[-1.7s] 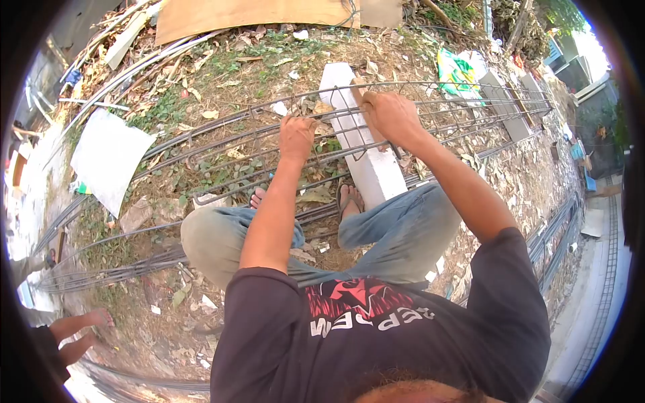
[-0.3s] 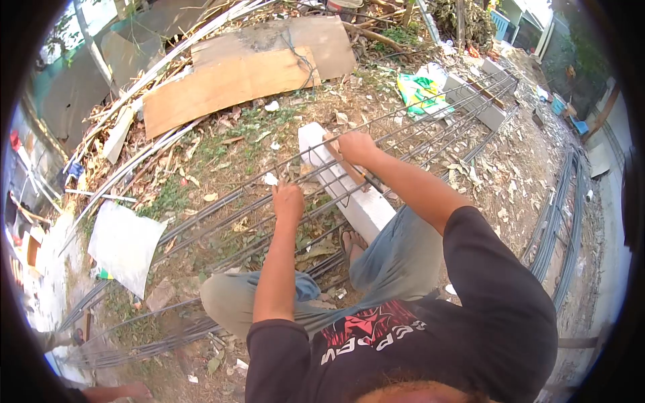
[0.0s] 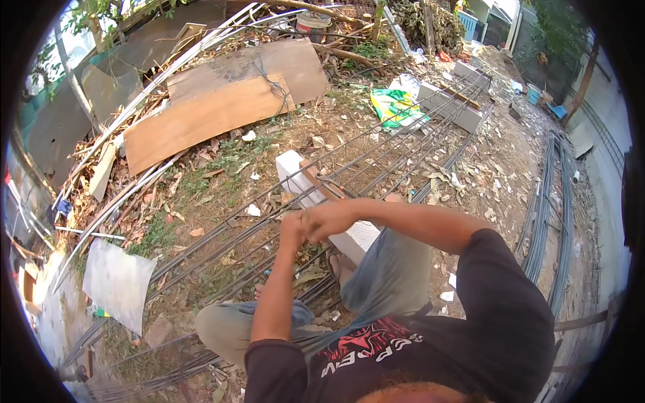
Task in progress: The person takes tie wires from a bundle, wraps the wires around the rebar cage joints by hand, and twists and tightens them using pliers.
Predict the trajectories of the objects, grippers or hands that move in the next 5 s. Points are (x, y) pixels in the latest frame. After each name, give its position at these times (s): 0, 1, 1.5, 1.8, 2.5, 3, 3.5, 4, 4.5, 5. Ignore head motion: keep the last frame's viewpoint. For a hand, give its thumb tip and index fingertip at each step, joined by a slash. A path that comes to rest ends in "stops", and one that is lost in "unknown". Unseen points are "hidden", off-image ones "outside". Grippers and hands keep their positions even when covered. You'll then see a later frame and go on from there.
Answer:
pliers with black and orange handles: (338, 191) (338, 191) (338, 191) (338, 191) (338, 191) (338, 191) (338, 191) (338, 191) (338, 191) (320, 187)
thin piece of tie wire: hidden hidden hidden hidden (321, 177) (321, 171) (325, 187) (308, 168) (235, 184) (228, 186)
left hand: (306, 210)/(307, 214) (320, 213)/(316, 216) (315, 201)/(313, 202) (324, 176)/(322, 176) (327, 180)/(324, 188) (325, 177)/(328, 191) (321, 183)/(322, 188) (292, 176)/(302, 182) (230, 178)/(235, 184) (227, 183)/(227, 190)
right hand: (315, 235)/(320, 234) (350, 241)/(353, 236) (326, 210)/(330, 207) (335, 164)/(339, 165) (365, 184)/(355, 185) (366, 170)/(355, 160) (347, 195)/(352, 191) (327, 144)/(332, 149) (337, 179)/(342, 172) (335, 192)/(336, 186)

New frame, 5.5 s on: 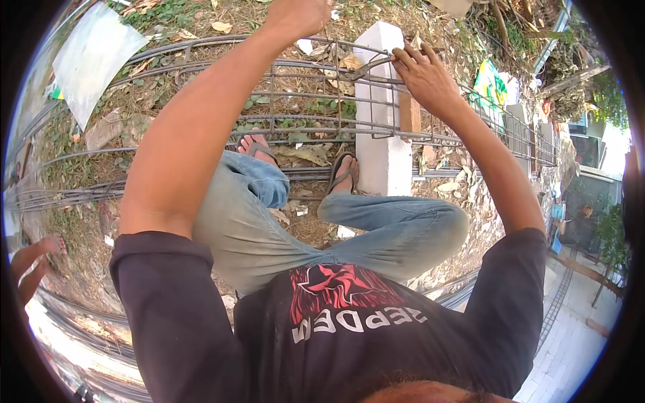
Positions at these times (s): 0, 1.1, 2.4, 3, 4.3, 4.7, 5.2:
pliers with black and orange handles: (383, 63) (360, 65) (369, 67) (368, 71) (374, 65) (360, 63) (377, 76)
thin piece of tie wire: hidden hidden (331, 40) (333, 41) (323, 27) (329, 35) (335, 44)
left hand: (327, 2)/(312, 6) (325, 11)/(321, 11) (328, 19)/(314, 15) (331, 22)/(313, 15) outside/(295, 2) (320, 0)/(296, 5) (341, 28)/(328, 27)
right hand: (409, 72)/(398, 56) (387, 65)/(390, 62) (390, 72)/(399, 66) (393, 62)/(383, 52) (386, 76)/(404, 74) (375, 55)/(379, 45) (392, 95)/(407, 77)

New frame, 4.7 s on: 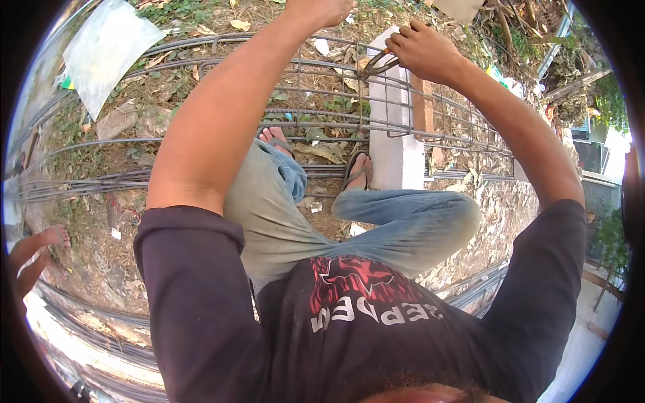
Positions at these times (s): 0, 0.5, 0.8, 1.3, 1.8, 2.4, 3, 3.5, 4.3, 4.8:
pliers with black and orange handles: (384, 62) (397, 75) (461, 56) (465, 101) (467, 112) (447, 121) stops
thin piece of tie wire: (356, 36) (360, 45) (370, 29) outside outside (536, 69) (534, 128) (495, 85) (401, 55) (401, 55)
left hand: (349, 3)/(326, 5) (366, 29)/(353, 28) outside (467, 35)/(453, 38) outside (529, 83)/(522, 82) (548, 126)/(523, 121) (493, 81)/(485, 78) (397, 52)/(388, 54) (396, 52)/(392, 51)
right hand: (397, 56)/(401, 47) (412, 93)/(424, 77) (472, 69)/(464, 75) (497, 135)/(484, 91) (487, 124)/(484, 107) (509, 142)/(497, 114) (516, 168)/(516, 154) (509, 100)/(501, 90) (415, 69)/(414, 67) (412, 67)/(412, 66)

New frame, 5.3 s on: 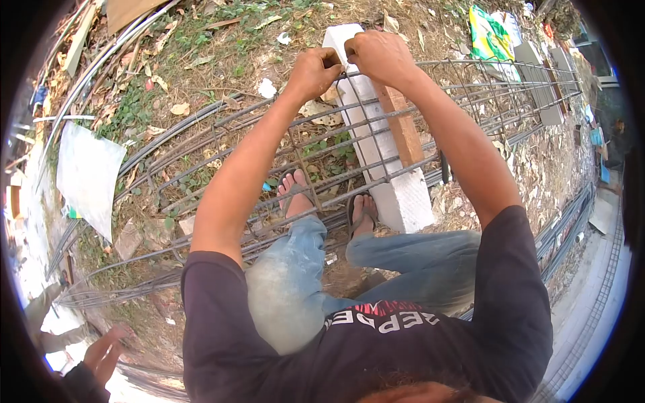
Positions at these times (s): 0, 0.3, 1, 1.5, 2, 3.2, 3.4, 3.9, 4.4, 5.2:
pliers with black and orange handles: (444, 164) (444, 164) (444, 164) (444, 164) (444, 164) (444, 164) (444, 164) (444, 164) (444, 164) (445, 137)
thin piece of tie wire: (345, 69) (345, 65) (344, 70) (347, 72) (348, 75) (351, 59) (349, 58) (342, 62) (342, 63) (350, 48)
left hand: (343, 69)/(336, 67) (341, 68)/(335, 69) (345, 78)/(339, 72) (344, 77)/(339, 71) (344, 77)/(340, 71) (343, 77)/(341, 72) (342, 78)/(339, 72) (341, 78)/(340, 73) (341, 78)/(339, 74) (350, 57)/(338, 60)
right hand: (355, 56)/(356, 56) (352, 58)/(354, 55) (351, 62)/(350, 59) (351, 66)/(356, 69) (365, 88)/(361, 82) (362, 40)/(366, 39) (360, 38)/(361, 39) (346, 49)/(349, 46) (336, 49)/(343, 52) (439, 145)/(454, 132)

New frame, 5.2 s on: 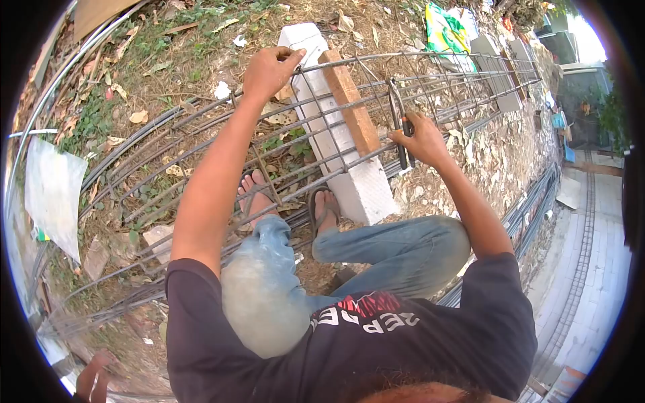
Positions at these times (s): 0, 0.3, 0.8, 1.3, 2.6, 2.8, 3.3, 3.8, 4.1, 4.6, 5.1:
pliers with black and orange handles: (400, 123) (412, 103) (315, 41) (288, 41) (295, 41) (286, 37) (288, 39) (290, 30) (290, 35) (299, 30) (265, 34)
thin piece of tie wire: (304, 44) (292, 37) (298, 38) (295, 43) (299, 68) (298, 69) (296, 68) hidden hidden hidden hidden
left hand: (304, 52)/(292, 56) (296, 45)/(288, 53) (296, 45)/(285, 51) (296, 45)/(284, 51) (293, 80)/(288, 76) (290, 80)/(285, 77) (300, 81)/(294, 63) (332, 49)/(324, 43) (331, 48)/(323, 30) (340, 45)/(325, 27) (337, 33)/(330, 39)
right hand: (395, 133)/(410, 120) (417, 115)/(413, 108) (362, 29)/(345, 24) (334, 26)/(320, 18) (337, 30)/(332, 11) (324, 19)/(320, 11) (328, 25)/(327, 12) (337, 20)/(324, 8) (337, 13)/(322, 8) (339, 19)/(330, 8) (320, 0)/outside

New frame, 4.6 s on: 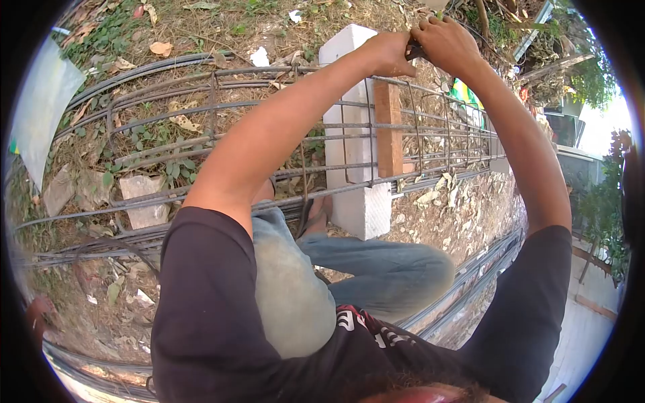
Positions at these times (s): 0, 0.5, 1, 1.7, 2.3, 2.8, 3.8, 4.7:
pliers with black and orange handles: (413, 48) (408, 43) (421, 43) (414, 49) (417, 57) (404, 102) (341, 138) (345, 134)
thin piece of tie wire: hidden hidden hidden hidden hidden (454, 91) (34, 273) hidden
left hand: (413, 71)/(404, 47) (425, 63)/(412, 63) (433, 57)/(418, 52) (432, 54)/(419, 50) (425, 84)/(413, 61) (448, 105)/(437, 89) (36, 251)/(58, 240) (214, 286)/(210, 285)
right hand: (423, 49)/(420, 35) (431, 30)/(426, 20) (439, 44)/(444, 35) (444, 62)/(450, 56) (440, 72)/(439, 62) (415, 118)/(411, 124) (358, 190)/(367, 172) (429, 300)/(427, 293)

